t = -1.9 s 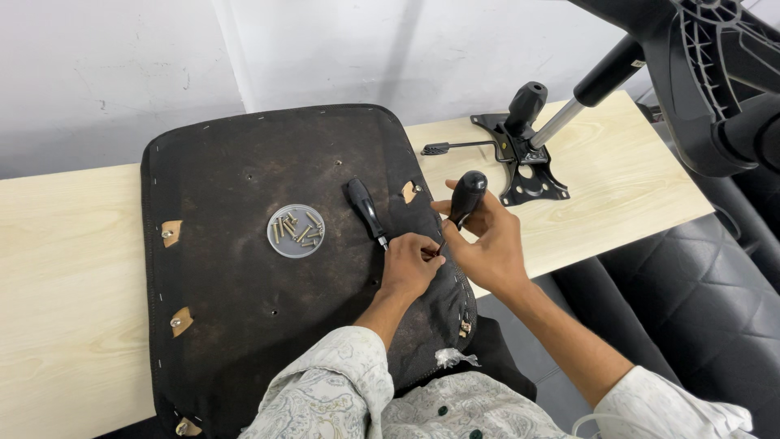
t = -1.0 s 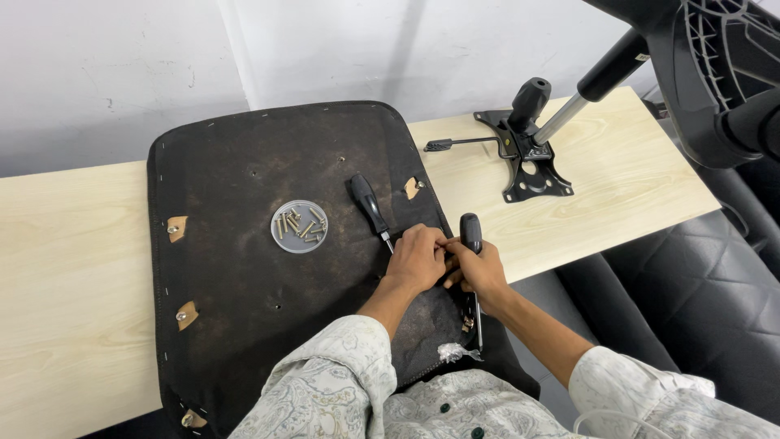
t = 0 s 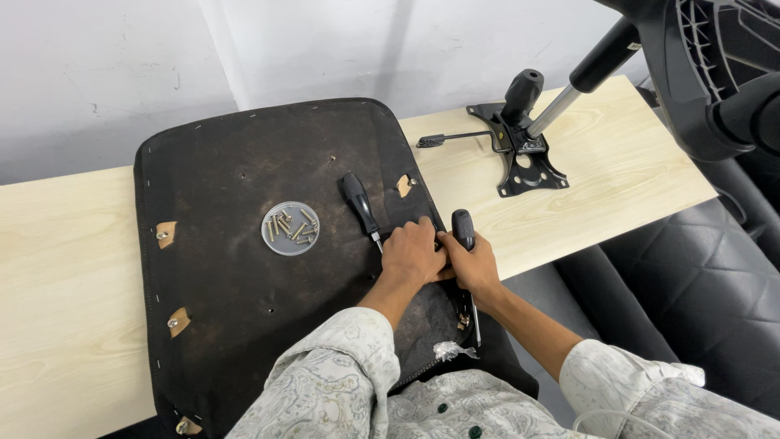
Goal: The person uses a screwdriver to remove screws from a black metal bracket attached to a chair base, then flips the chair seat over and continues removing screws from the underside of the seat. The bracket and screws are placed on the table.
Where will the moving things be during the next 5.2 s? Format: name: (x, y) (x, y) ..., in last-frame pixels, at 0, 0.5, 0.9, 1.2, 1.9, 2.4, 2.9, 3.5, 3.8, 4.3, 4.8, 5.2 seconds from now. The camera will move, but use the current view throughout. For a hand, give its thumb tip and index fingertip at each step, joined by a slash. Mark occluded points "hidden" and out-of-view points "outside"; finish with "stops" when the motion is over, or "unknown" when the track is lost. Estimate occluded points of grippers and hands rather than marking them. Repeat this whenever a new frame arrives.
black-handled flat screwdriver: (464, 243) (466, 241) (466, 241) (469, 241) (468, 239) (470, 239) (494, 200) (486, 172) (481, 174) (472, 186) (469, 189) (460, 185)
left hand: (443, 249)/(422, 241) (436, 243)/(431, 244) (435, 241)/(428, 249) (443, 242)/(424, 233) (436, 247)/(428, 247) (440, 244)/(422, 231) (425, 261)/(435, 240) (441, 251)/(433, 238) stops
right hand: (443, 235)/(442, 247) (447, 238)/(443, 253) (445, 234)/(442, 254) (447, 230)/(446, 252) (449, 237)/(442, 252) (450, 235)/(444, 248) (482, 200)/(484, 192) (474, 181)/(487, 148) (467, 187)/(479, 157) (457, 189)/(467, 170) (450, 196)/(460, 179) (440, 195)/(439, 195)

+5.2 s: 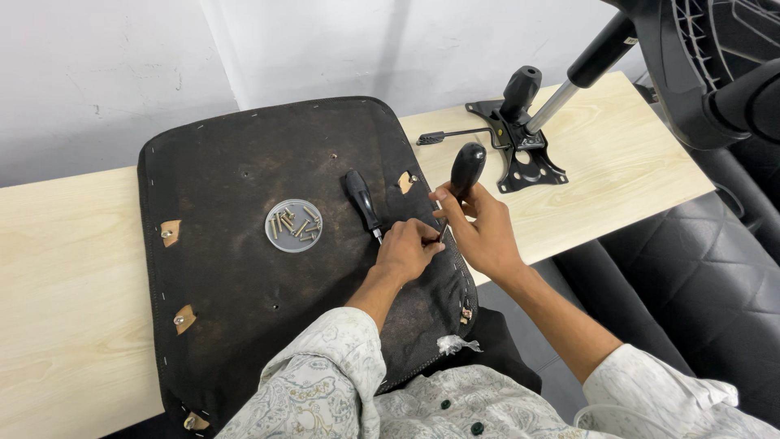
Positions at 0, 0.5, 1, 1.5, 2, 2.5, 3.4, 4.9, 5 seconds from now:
black-handled flat screwdriver: (461, 184) (456, 183) (458, 188) (448, 191) (486, 189) (464, 234) (460, 240) (466, 234) (466, 234)
right hand: (441, 194)/(441, 194) (440, 204)/(439, 191) (439, 206)/(442, 198) (433, 209)/(444, 199) (464, 204)/(468, 195) (449, 242)/(449, 245) (442, 253)/(451, 254) (445, 249)/(451, 246) (444, 248)/(451, 246)

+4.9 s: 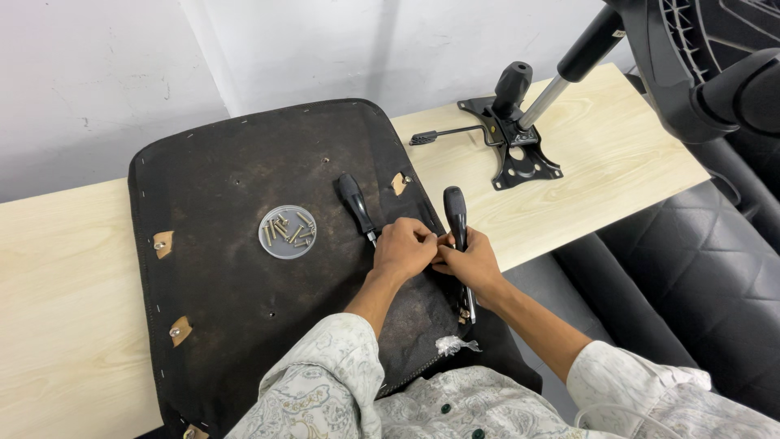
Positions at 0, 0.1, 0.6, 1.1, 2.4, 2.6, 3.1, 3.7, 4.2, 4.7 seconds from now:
black-handled flat screwdriver: (459, 233) (459, 233) (465, 199) (474, 182) (472, 174) (481, 169) (491, 171) (485, 180) (460, 188) (464, 197)
right hand: (438, 248)/(444, 246) (438, 247)/(445, 245) (446, 198)/(450, 217) (446, 180)/(450, 187) (455, 188)/(457, 178) (465, 182)/(465, 175) (465, 180)/(477, 176) (455, 187)/(476, 183) (437, 202)/(453, 191) (440, 217)/(442, 212)

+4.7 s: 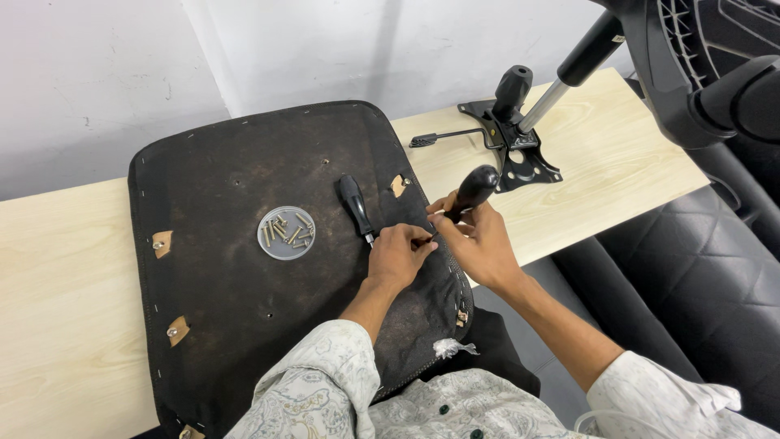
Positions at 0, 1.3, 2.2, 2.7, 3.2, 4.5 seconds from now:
black-handled flat screwdriver: (467, 199) (457, 238) (457, 235) (457, 235) (456, 236) (378, 229)
left hand: (436, 245)/(429, 238) (433, 247)/(430, 236) (435, 249)/(435, 239) (434, 240)/(428, 238) (434, 246)/(433, 238) (373, 247)/(359, 239)
right hand: (442, 218)/(444, 213) (438, 240)/(441, 250) (437, 239)/(444, 252) (439, 237)/(445, 246) (439, 238)/(446, 250) (372, 230)/(390, 214)

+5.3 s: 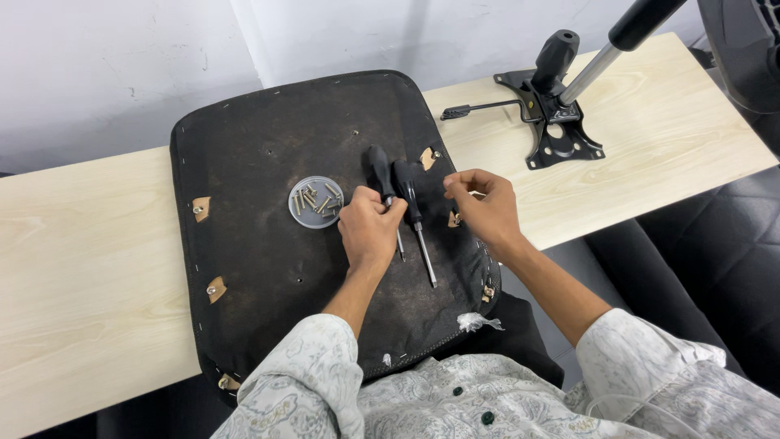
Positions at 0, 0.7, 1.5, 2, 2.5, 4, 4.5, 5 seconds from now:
black-handled Phillips screwdriver: (386, 189) (512, 156) (502, 159) (477, 180) (470, 184) (471, 175) (462, 170) (463, 188)
left hand: (398, 196)/(384, 204) (457, 216)/(458, 202) (462, 221)/(458, 216) (460, 221)/(454, 217) (455, 221)/(451, 218) stops
right hand: (445, 181)/(443, 185) (499, 151)/(494, 164) (482, 167)/(485, 167) (452, 192)/(464, 182) (460, 202)/(466, 181) (457, 193)/(456, 183) (456, 194)/(461, 171) (449, 210)/(462, 190)

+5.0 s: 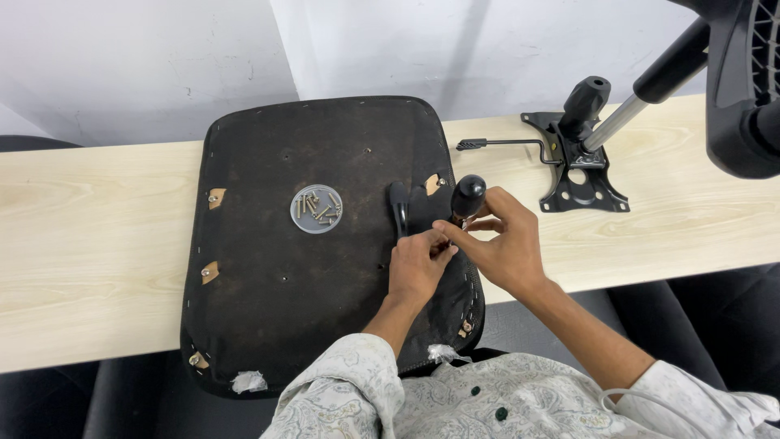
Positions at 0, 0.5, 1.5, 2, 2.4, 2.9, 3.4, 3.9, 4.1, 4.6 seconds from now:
black-handled Phillips screwdriver: (462, 209) (467, 197) (473, 201) (470, 196) (456, 197) (460, 201) (468, 197) (459, 198) (479, 181) (483, 228)
right hand: (444, 228)/(459, 210) (450, 219)/(458, 198) (455, 218)/(463, 197) (447, 210)/(462, 195) (448, 221)/(446, 188) (443, 216)/(453, 194) (445, 211)/(457, 201) (445, 218)/(452, 193) (464, 196)/(463, 166) (461, 232)/(461, 245)

